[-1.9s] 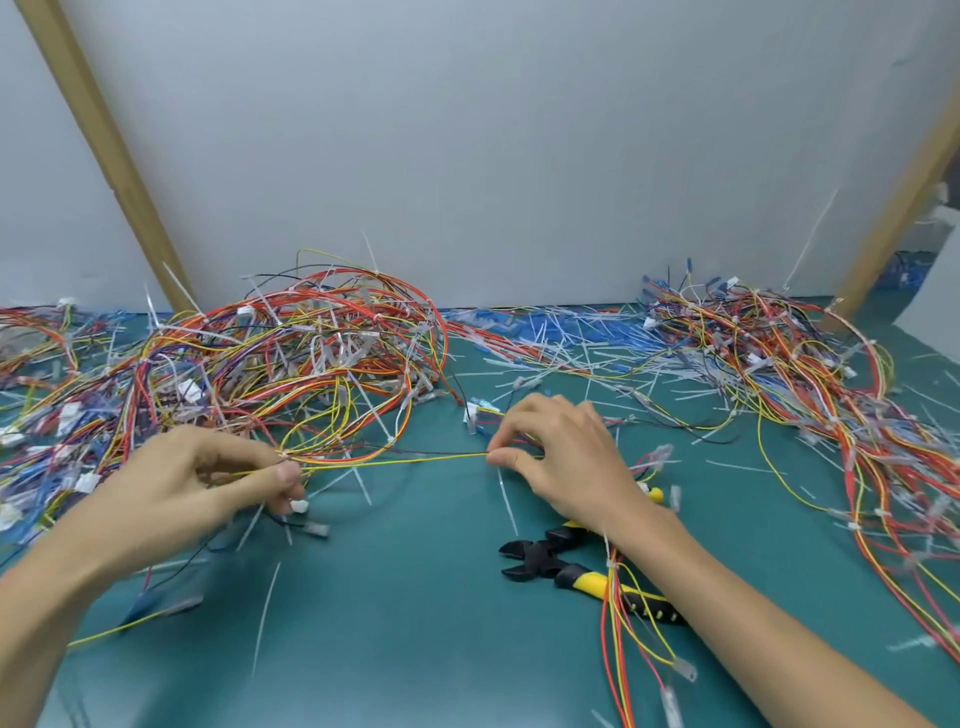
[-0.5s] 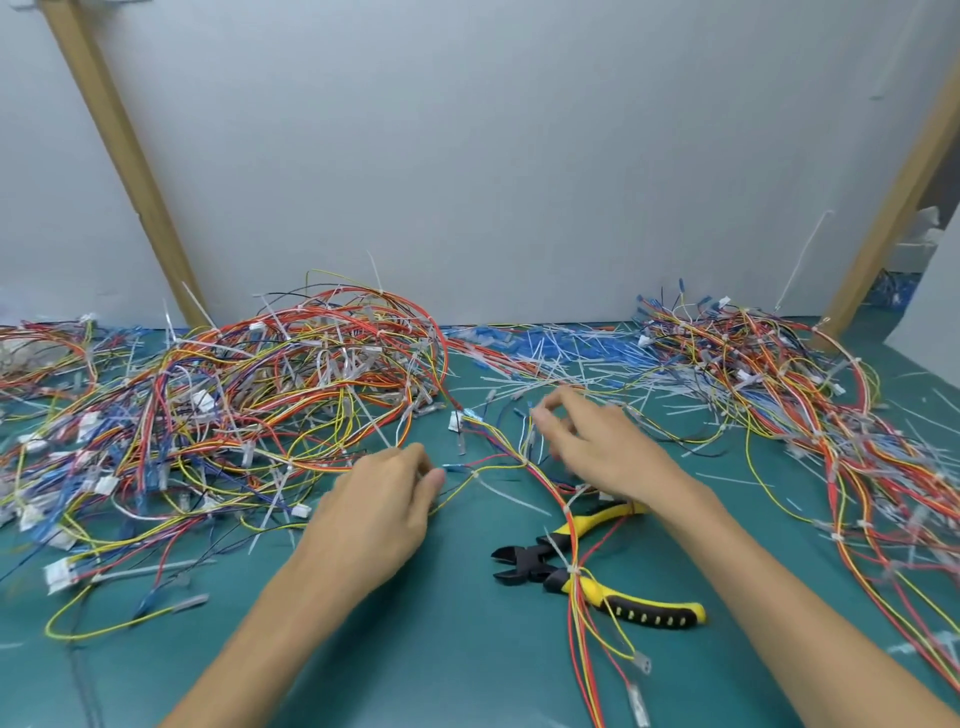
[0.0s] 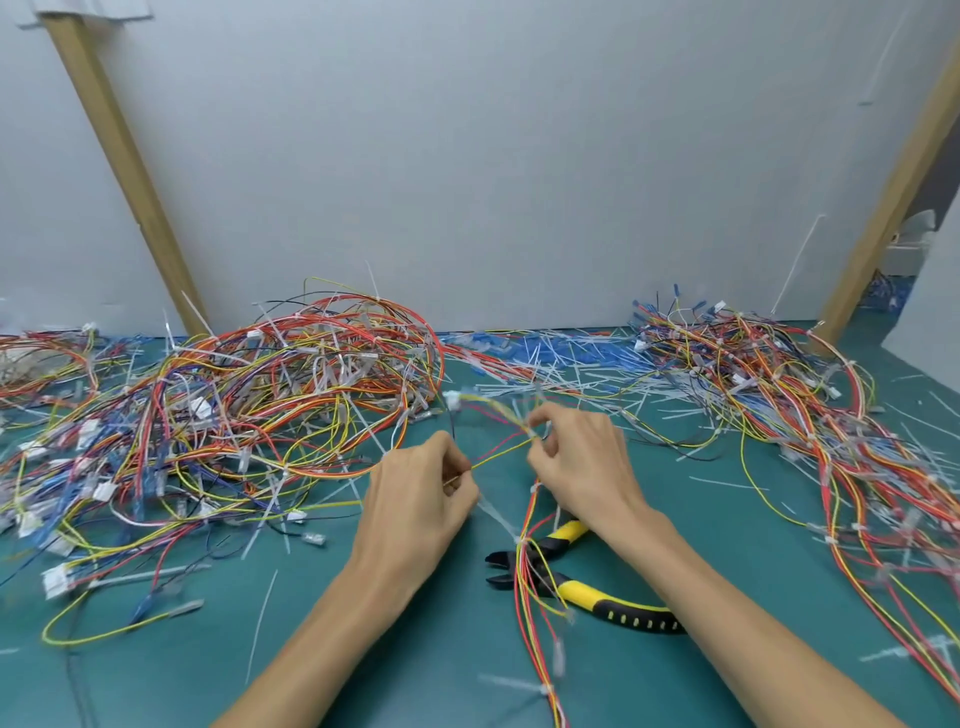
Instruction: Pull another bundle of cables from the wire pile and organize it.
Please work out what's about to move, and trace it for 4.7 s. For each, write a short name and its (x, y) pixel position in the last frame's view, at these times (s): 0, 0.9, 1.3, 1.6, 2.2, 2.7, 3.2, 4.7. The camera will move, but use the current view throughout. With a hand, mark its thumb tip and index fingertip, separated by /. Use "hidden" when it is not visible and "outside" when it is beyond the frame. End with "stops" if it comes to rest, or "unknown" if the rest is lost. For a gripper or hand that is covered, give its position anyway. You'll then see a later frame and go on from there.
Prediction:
red and yellow zip-tied cable bundle: (523, 540) (523, 519) (545, 504) (517, 528) (540, 512) (514, 542) (496, 538) (519, 540)
left hand: (464, 482)/(463, 480) (445, 423)/(438, 419) (541, 491)/(530, 462) (538, 455)/(537, 455) (541, 469)/(525, 463) (549, 486)/(539, 456) (528, 463)/(520, 439) (548, 488)/(519, 426)
right hand: (537, 441)/(522, 423) (514, 440)/(536, 407) (538, 477)/(583, 474) (538, 481)/(551, 475) (558, 454)/(555, 450) (579, 447)/(569, 446) (533, 518)/(534, 481) (556, 470)/(569, 474)

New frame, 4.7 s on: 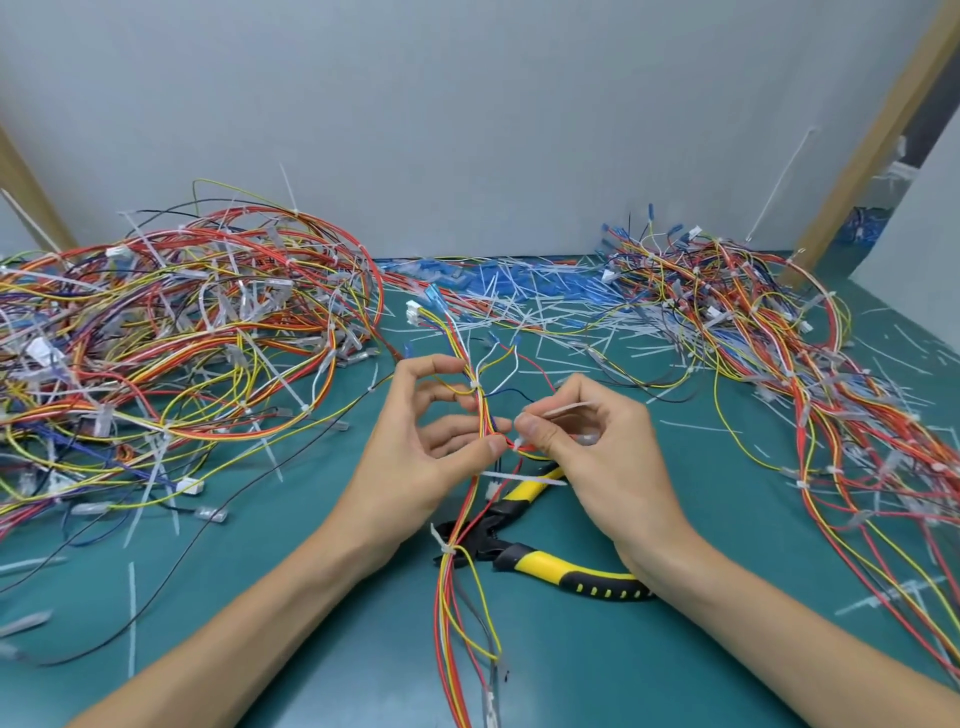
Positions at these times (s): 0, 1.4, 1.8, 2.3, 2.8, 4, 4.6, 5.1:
red and yellow zip-tied cable bundle: (468, 503) (433, 475) (437, 480) (429, 477) (430, 460) (462, 483) (417, 581) (437, 490)
left hand: (503, 441)/(469, 368) (461, 418)/(446, 348) (476, 412)/(457, 321) (466, 425)/(461, 310) (461, 426)/(458, 312) (427, 375)/(430, 346) (466, 460)/(451, 470) (473, 465)/(456, 471)
right hand: (513, 419)/(528, 424) (540, 391)/(506, 417) (485, 440)/(491, 465) (530, 395)/(526, 420) (493, 428)/(492, 442) (501, 417)/(503, 426) (461, 455)/(490, 452) (483, 443)/(492, 462)

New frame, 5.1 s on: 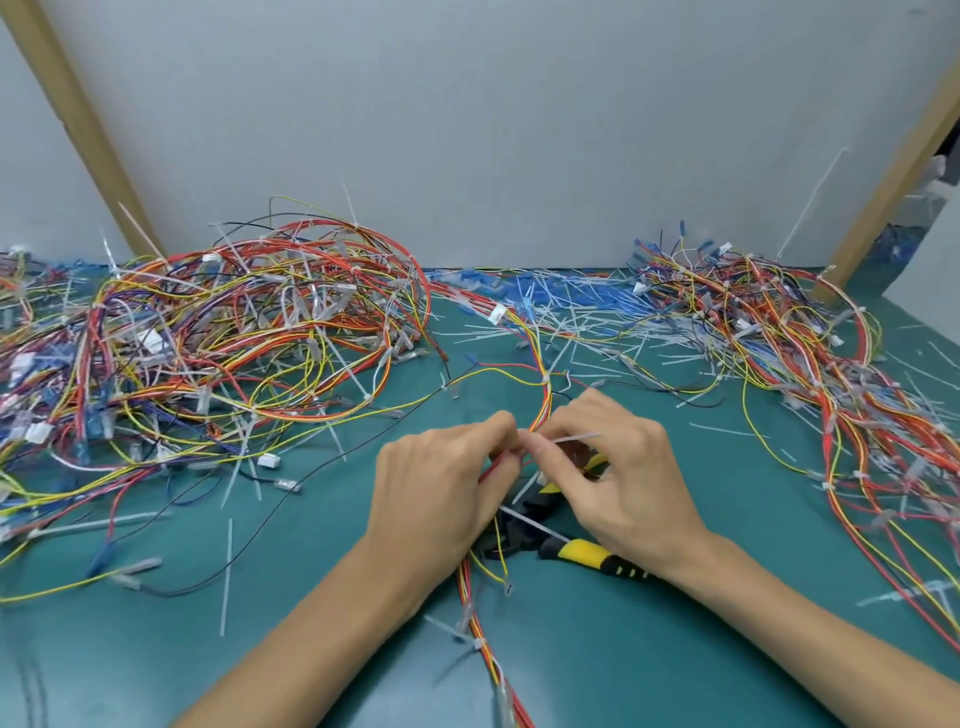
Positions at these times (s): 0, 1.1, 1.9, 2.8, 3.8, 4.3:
red and yellow zip-tied cable bundle: (487, 473) (504, 412) (549, 362) (550, 401) (512, 420) (547, 357)
left hand: (520, 451)/(504, 456) (499, 428)/(503, 424) (533, 355)/(541, 362) (547, 400)/(548, 406) (489, 459)/(498, 467) (528, 361)/(530, 365)
right hand: (529, 432)/(537, 450) (616, 357)/(607, 390) (613, 379)/(660, 352) (557, 408)/(564, 439) (588, 386)/(580, 414) (645, 355)/(625, 392)

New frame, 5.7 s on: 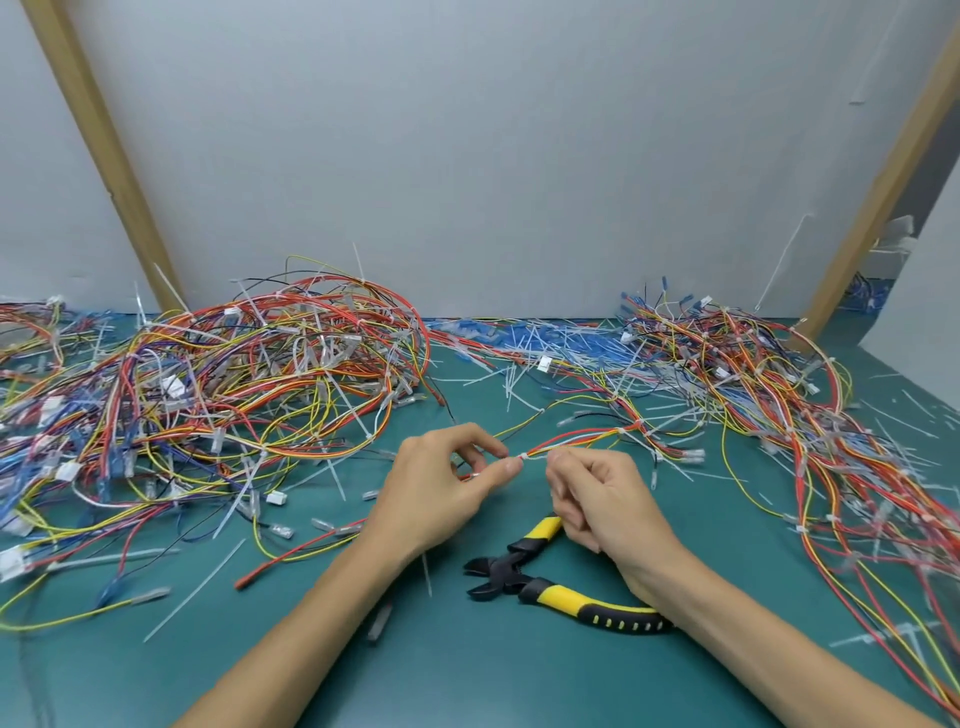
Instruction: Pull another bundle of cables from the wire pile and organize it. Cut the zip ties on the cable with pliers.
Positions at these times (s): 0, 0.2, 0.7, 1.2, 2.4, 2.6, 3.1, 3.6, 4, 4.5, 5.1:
red and yellow zip-tied cable bundle: (547, 446) (536, 464) (533, 457) (546, 462) (441, 448) (436, 472) (447, 484) (416, 495) (390, 503) (396, 486) (400, 490)
yellow and black cutting pliers: (540, 579) (540, 579) (540, 579) (540, 579) (549, 618) (638, 530) (726, 448) (670, 503) (673, 480) (648, 489) (644, 505)
left hand: (517, 460)/(507, 464) (474, 500)/(489, 472) (458, 493)/(465, 484) (474, 488)/(489, 473) (321, 494)/(344, 483) (297, 529)/(329, 508) (587, 395)/(571, 397) (556, 403)/(537, 430) (525, 459)/(525, 465) (541, 479)/(543, 480) (548, 491)/(544, 498)
right hand: (551, 456)/(566, 499) (583, 447)/(587, 481) (568, 444)/(527, 521) (497, 513)/(526, 542) (531, 614)/(539, 583) (651, 528)/(611, 508) (756, 436)/(710, 426) (675, 506)/(654, 496) (659, 496)/(670, 466) (634, 505)/(656, 472) (625, 524)/(670, 523)

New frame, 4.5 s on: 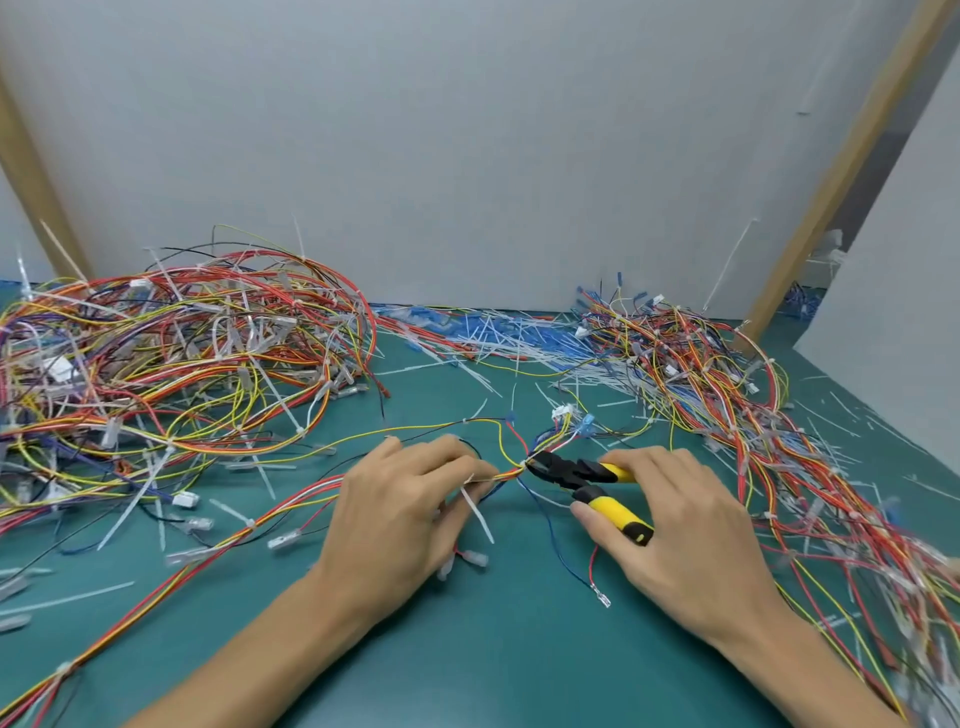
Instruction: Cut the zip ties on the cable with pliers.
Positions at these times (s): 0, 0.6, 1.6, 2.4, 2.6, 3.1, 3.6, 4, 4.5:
red and yellow zip-tied cable bundle: (327, 486) (332, 491) (339, 493) (338, 531) (331, 536) (331, 533) (356, 489) stops
yellow and black cutting pliers: (597, 486) (592, 505) (601, 517) (580, 516) (585, 511) (585, 506) (583, 484) (568, 465) (572, 465)
left hand: (488, 479)/(490, 480) (495, 491)/(491, 498) (503, 507)/(496, 515) (498, 493)/(499, 453) (500, 479)/(472, 455) (472, 491)/(484, 476) (510, 517)/(506, 502) (491, 504)/(482, 514) (489, 487)/(482, 507)
right hand: (583, 505)/(606, 470) (574, 525)/(618, 523) (587, 527)/(641, 538) (558, 537)/(579, 522) (552, 532)/(583, 521) (556, 524)/(588, 520) (558, 502)/(588, 506) (545, 480)/(580, 486) (542, 483)/(580, 490)

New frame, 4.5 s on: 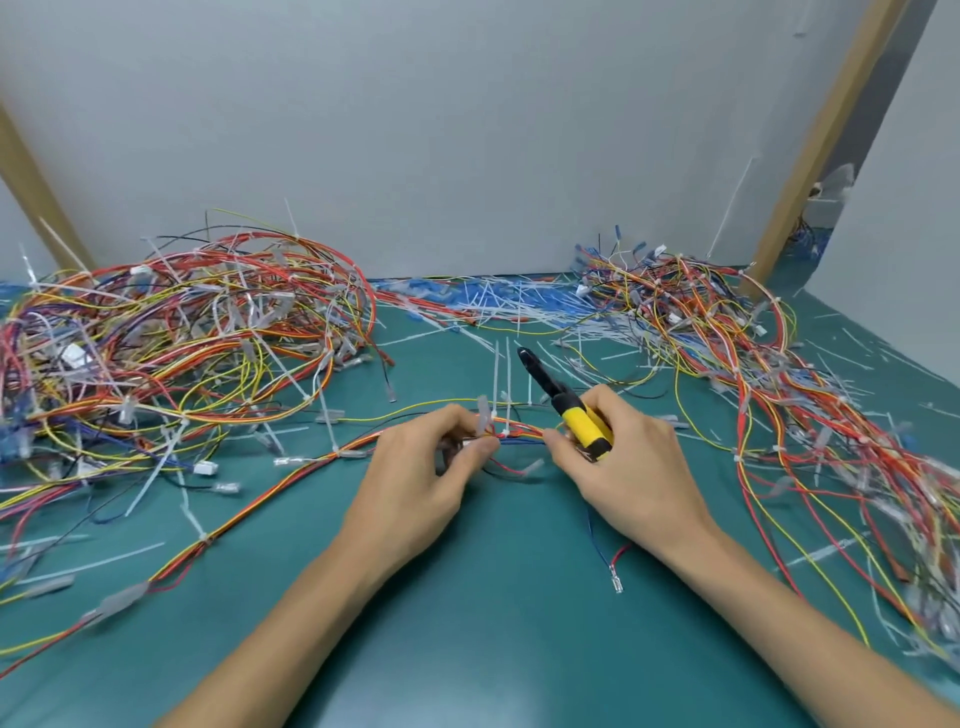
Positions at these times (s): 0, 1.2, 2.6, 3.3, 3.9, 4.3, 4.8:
red and yellow zip-tied cable bundle: (360, 443) (344, 445) (346, 452) (366, 456) (472, 441) (470, 414) (444, 401)
yellow and black cutting pliers: (571, 408) (568, 450) (589, 422) (590, 419) (600, 407) (613, 399) (636, 390)
left hand: (492, 437)/(486, 454) (481, 432)/(472, 442) (504, 453)/(499, 461) (465, 460)/(486, 448) (484, 446)/(480, 440) (467, 414)/(463, 428) (442, 395)/(441, 410)
right hand: (545, 431)/(582, 434) (555, 467)/(581, 455) (575, 445)/(601, 445) (579, 440)/(602, 444) (582, 426)/(600, 428) (598, 426)/(608, 424) (599, 390)/(608, 332)

